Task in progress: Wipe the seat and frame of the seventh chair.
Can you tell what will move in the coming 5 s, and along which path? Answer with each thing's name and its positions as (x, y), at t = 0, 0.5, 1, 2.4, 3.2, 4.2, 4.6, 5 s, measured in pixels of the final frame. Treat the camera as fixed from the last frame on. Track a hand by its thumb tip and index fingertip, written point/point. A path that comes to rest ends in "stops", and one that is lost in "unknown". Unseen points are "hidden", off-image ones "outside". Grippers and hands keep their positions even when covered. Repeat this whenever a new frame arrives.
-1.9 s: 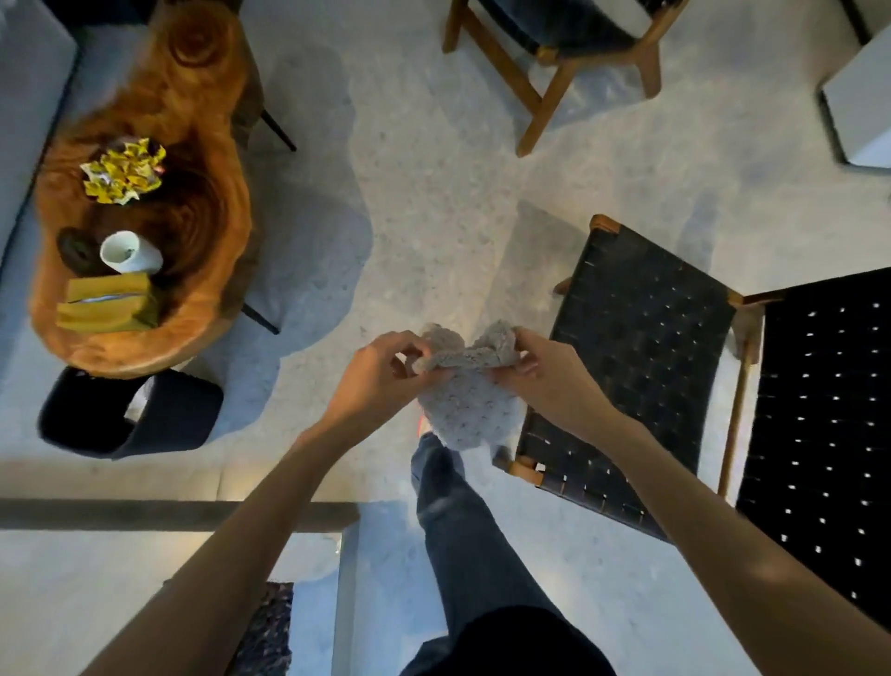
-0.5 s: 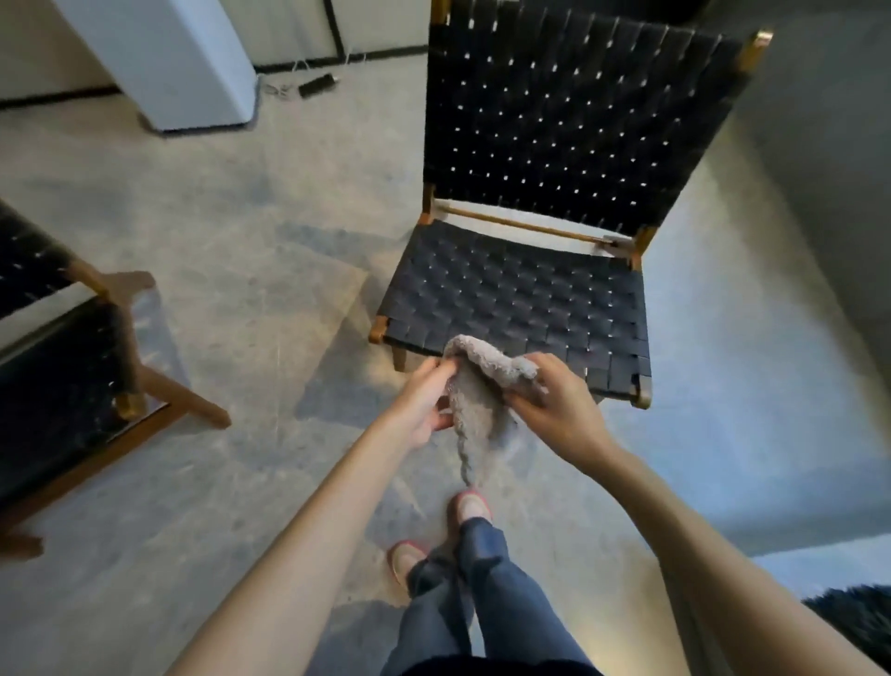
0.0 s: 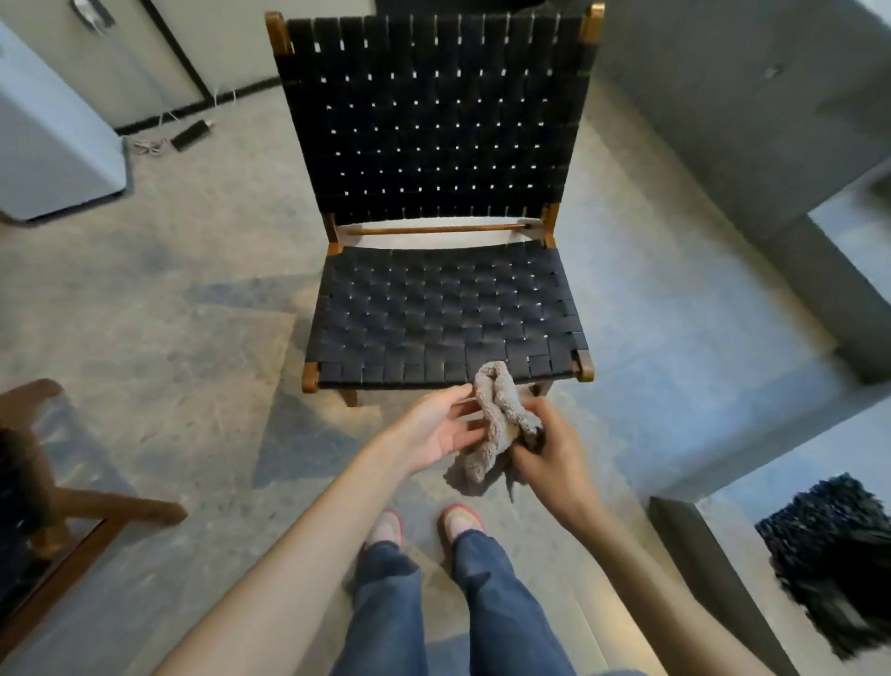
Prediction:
gray textured rag: (500, 422) (545, 411) (574, 368) (562, 391) (532, 414) (434, 376) (436, 375) (395, 374)
left hand: (477, 391)/(492, 391) (462, 372)/(478, 360) (528, 384)/(539, 360) (527, 385)/(539, 359) (523, 412)/(533, 394) (399, 361)/(396, 356) (428, 384)/(427, 361) (381, 387)/(379, 363)
right hand: (510, 443)/(509, 420) (555, 422)/(568, 402) (575, 376)/(575, 354) (562, 386)/(572, 376) (536, 406)/(545, 399) (471, 366)/(476, 360) (441, 381)/(441, 358) (400, 382)/(398, 356)

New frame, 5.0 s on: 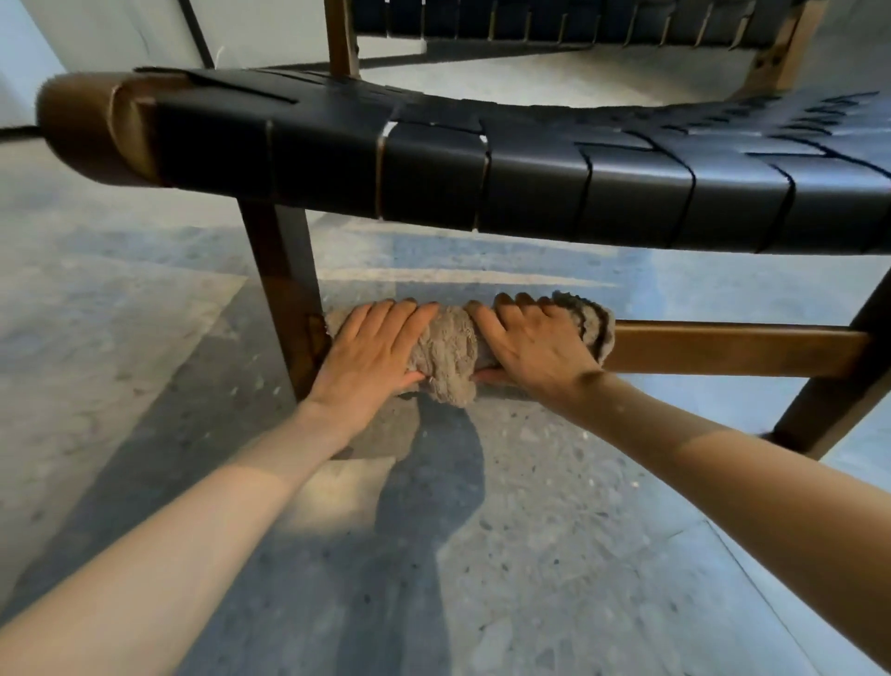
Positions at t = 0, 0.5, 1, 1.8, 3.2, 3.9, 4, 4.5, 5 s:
gray textured rag: (454, 346) (434, 344) (662, 345) (824, 365) outside (884, 421) (868, 421) (860, 410) (845, 477)
left hand: (411, 388)/(413, 311) (404, 353)/(398, 293) (616, 359)/(648, 298) (800, 350)/(801, 307) outside (883, 430)/(861, 382) (864, 429)/(828, 387) (852, 411)/(841, 396) (830, 461)/(833, 470)
right hand: (465, 366)/(469, 292) (440, 373)/(441, 296) (657, 378)/(671, 316) (866, 397)/(875, 348) outside outside outside outside/(883, 363) (884, 458)/(862, 422)

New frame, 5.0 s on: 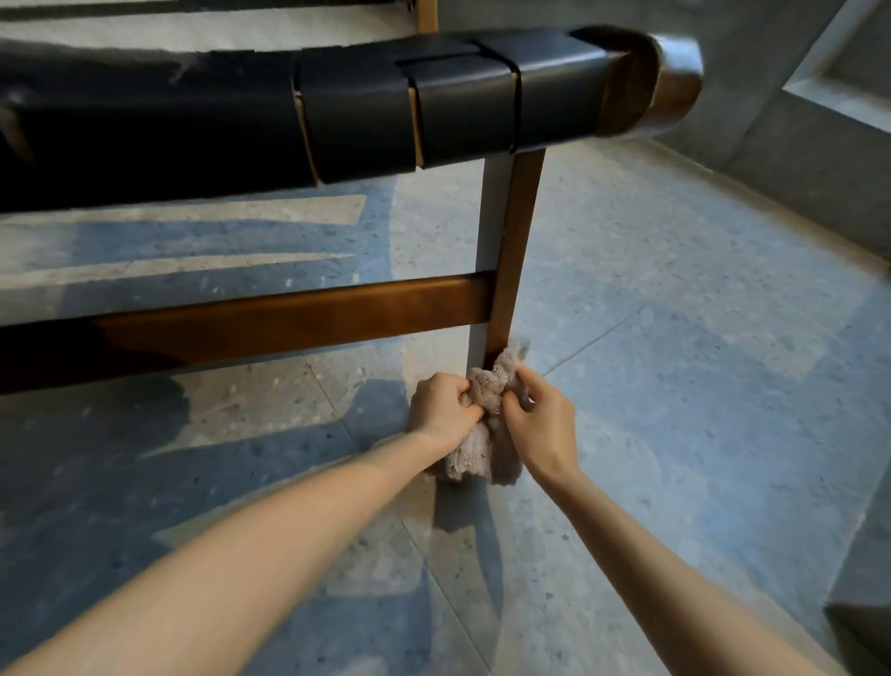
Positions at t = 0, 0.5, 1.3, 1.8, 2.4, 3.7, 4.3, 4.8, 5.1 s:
gray textured rag: (484, 418) (328, 376) outside outside outside outside outside outside outside
left hand: (478, 404)/(475, 413) (325, 361)/(301, 312) outside outside outside outside outside outside outside
right hand: (512, 393)/(494, 363) (352, 345)/(377, 315) outside outside outside outside outside outside outside

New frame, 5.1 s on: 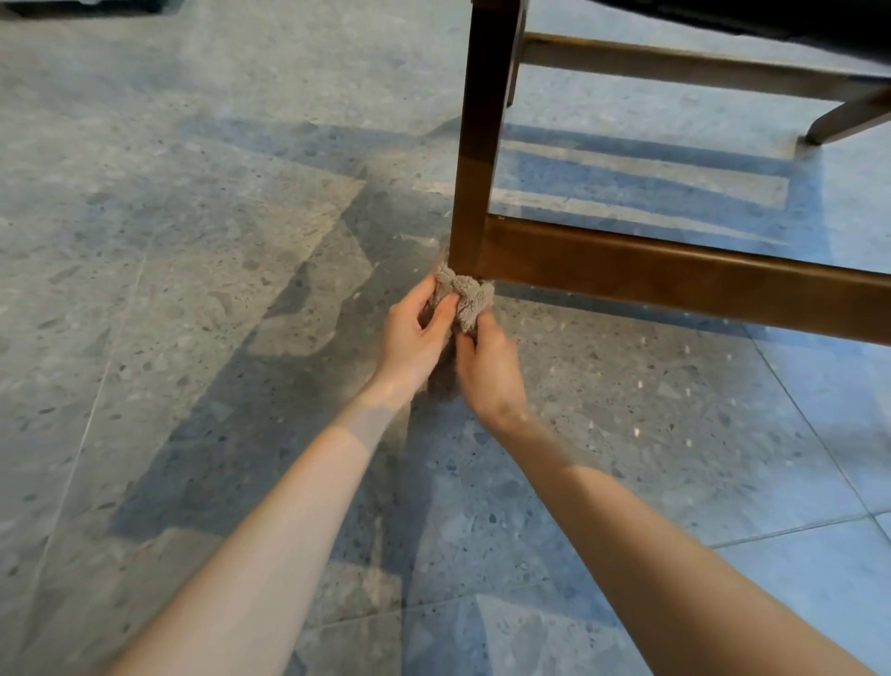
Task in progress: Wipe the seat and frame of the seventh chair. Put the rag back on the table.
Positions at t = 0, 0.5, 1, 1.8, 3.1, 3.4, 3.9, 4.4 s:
gray textured rag: (457, 321) (454, 385) (351, 295) outside hidden hidden hidden hidden
left hand: (452, 298)/(458, 267) (443, 361)/(448, 337) (326, 252)/(293, 203) outside unknown
right hand: (463, 331)/(458, 310) (460, 368)/(460, 372) (347, 259)/(335, 225) outside unknown

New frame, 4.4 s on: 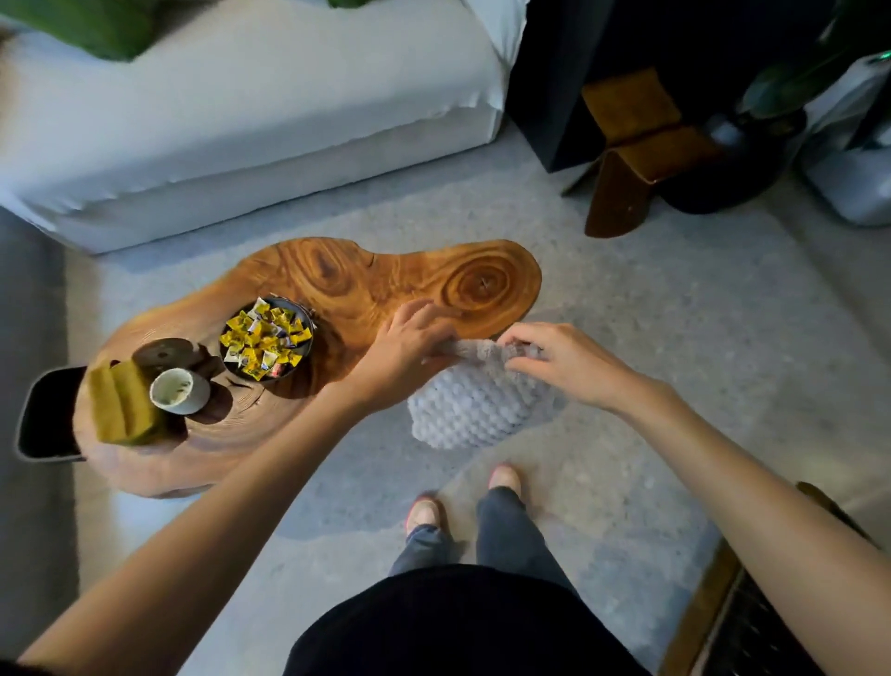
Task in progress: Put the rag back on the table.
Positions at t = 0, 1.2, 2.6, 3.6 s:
gray textured rag: (477, 396) (415, 295) (422, 317) (391, 314)
left hand: (454, 362)/(454, 338) (379, 325)/(378, 325) (385, 333)/(387, 319) (355, 330)/(354, 321)
right hand: (504, 364)/(495, 351) (480, 301)/(465, 304) (456, 300)/(467, 298) (385, 313)/(380, 307)

